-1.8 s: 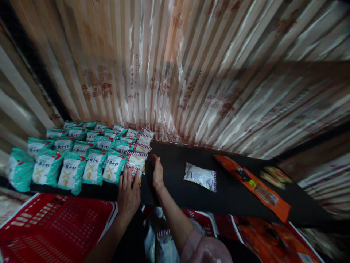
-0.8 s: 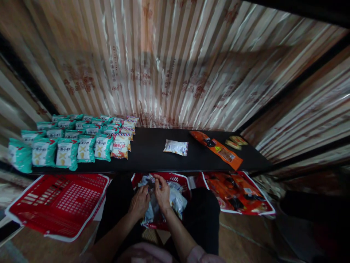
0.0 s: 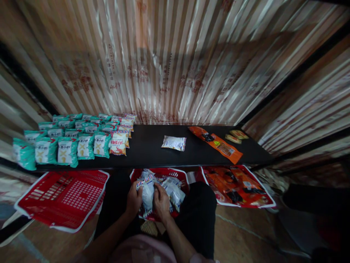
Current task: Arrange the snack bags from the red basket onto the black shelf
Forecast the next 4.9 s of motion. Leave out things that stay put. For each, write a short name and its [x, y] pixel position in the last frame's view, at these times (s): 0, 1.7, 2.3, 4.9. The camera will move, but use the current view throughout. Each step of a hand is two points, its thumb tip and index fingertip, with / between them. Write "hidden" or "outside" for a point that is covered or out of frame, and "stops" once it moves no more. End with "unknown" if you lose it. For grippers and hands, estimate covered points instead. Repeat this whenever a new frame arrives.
cream and red snack bag with striped edges: [147, 194] [153, 184] [152, 186] [152, 190]
left hand: [141, 187]/[141, 183] [143, 184]/[143, 183] [149, 184]/[148, 186] [147, 195]/[153, 192]
right hand: [156, 190]/[154, 184] [163, 184]/[160, 181] [161, 183]/[160, 182] unknown

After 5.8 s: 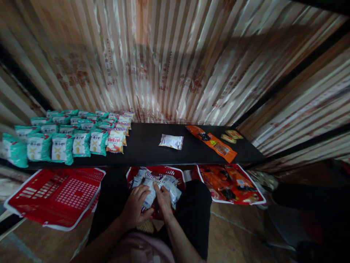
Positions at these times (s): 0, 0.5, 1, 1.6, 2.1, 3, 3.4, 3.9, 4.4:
cream and red snack bag with striped edges: [148, 191] [149, 193] [149, 192] [148, 191] [146, 194] [143, 192] [144, 192] [148, 187] [150, 184]
left hand: [151, 209]/[152, 194] [148, 208]/[151, 192] [148, 202]/[151, 189] [148, 196]/[148, 186] [147, 192]/[148, 188] [147, 183]/[146, 189] [147, 183]/[144, 188] [146, 179]/[146, 179] [149, 182]/[150, 178]
right hand: [154, 183]/[156, 192] [154, 182]/[157, 192] [155, 181]/[154, 190] [155, 182]/[158, 182] [156, 183]/[151, 178] [144, 191]/[144, 184] [146, 188]/[146, 185] [153, 181]/[151, 181] [158, 179]/[154, 181]

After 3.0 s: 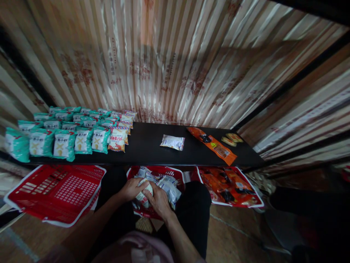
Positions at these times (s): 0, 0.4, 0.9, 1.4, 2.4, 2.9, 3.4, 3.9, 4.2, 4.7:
cream and red snack bag with striped edges: [144, 191] [145, 191] [149, 186] [151, 184] [151, 183] [151, 182] [154, 180] [149, 177] [152, 168] [154, 151]
left hand: [148, 182]/[146, 188] [148, 182]/[145, 187] [147, 178]/[147, 178] [151, 181]/[151, 178] [148, 181]/[148, 183] [147, 178]/[149, 180] [153, 186]/[151, 178] [146, 182]/[145, 174] [148, 173]/[146, 167] [148, 155]/[148, 151]
right hand: [145, 190]/[145, 183] [147, 187]/[147, 184] [155, 181]/[152, 181] [159, 179]/[155, 180] [158, 178]/[152, 178] [155, 180]/[153, 179] [159, 181]/[156, 180] [151, 183]/[150, 177] [153, 174]/[153, 169] [153, 155]/[154, 154]

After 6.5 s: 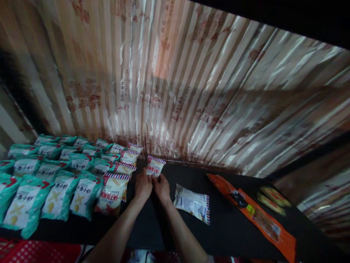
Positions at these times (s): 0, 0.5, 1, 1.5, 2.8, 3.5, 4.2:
cream and red snack bag with striped edges: [155, 168] [152, 164] [150, 160] [148, 158] [146, 159] [145, 163] [145, 163]
left hand: [148, 176]/[145, 169] [147, 175]/[145, 167] [146, 176]/[145, 167] [145, 176]/[145, 166] [145, 175]/[145, 166] [158, 206]/[164, 194] outside
right hand: [154, 176]/[154, 177] [152, 171]/[152, 172] [150, 166]/[151, 167] [149, 163]/[150, 164] [150, 165]/[153, 162] [164, 193]/[160, 185] outside

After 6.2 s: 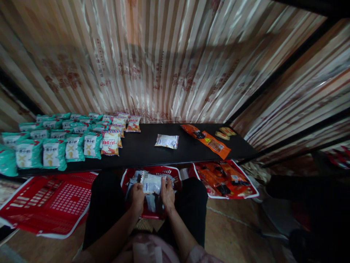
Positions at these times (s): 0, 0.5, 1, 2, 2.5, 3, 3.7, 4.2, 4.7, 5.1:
cream and red snack bag with striped edges: [153, 183] [153, 184] [150, 185] [146, 189] [143, 191] [144, 191] [145, 188] stops
left hand: [140, 184]/[143, 185] [139, 186]/[141, 186] [138, 182]/[138, 184] [139, 180]/[136, 180] unknown
right hand: [165, 178]/[166, 178] [166, 175]/[160, 182] [161, 179]/[157, 184] [152, 189]/[151, 193] [153, 190]/[149, 193] [151, 191]/[147, 193] [151, 191]/[147, 195] [153, 188]/[147, 196] [153, 188]/[146, 197] [148, 190]/[145, 190]

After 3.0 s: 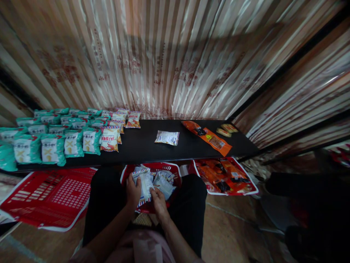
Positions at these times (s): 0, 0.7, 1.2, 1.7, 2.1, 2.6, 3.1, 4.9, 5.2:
cream and red snack bag with striped edges: [144, 187] [145, 184] [146, 184] [146, 184] [144, 182] [144, 184] [142, 190] [150, 181] [150, 178]
left hand: [138, 178]/[136, 173] [145, 185]/[148, 179] [148, 193]/[149, 179] [146, 195]/[147, 178] [143, 188]/[143, 176] [141, 186]/[145, 178] [141, 187]/[146, 184] [149, 178]/[152, 175] [150, 185]/[148, 176]
right hand: [151, 187]/[147, 189] [151, 187]/[147, 190] [152, 184]/[146, 192] [152, 184]/[146, 193] [148, 186]/[145, 186] [146, 188]/[148, 182] [142, 194]/[145, 178] unknown

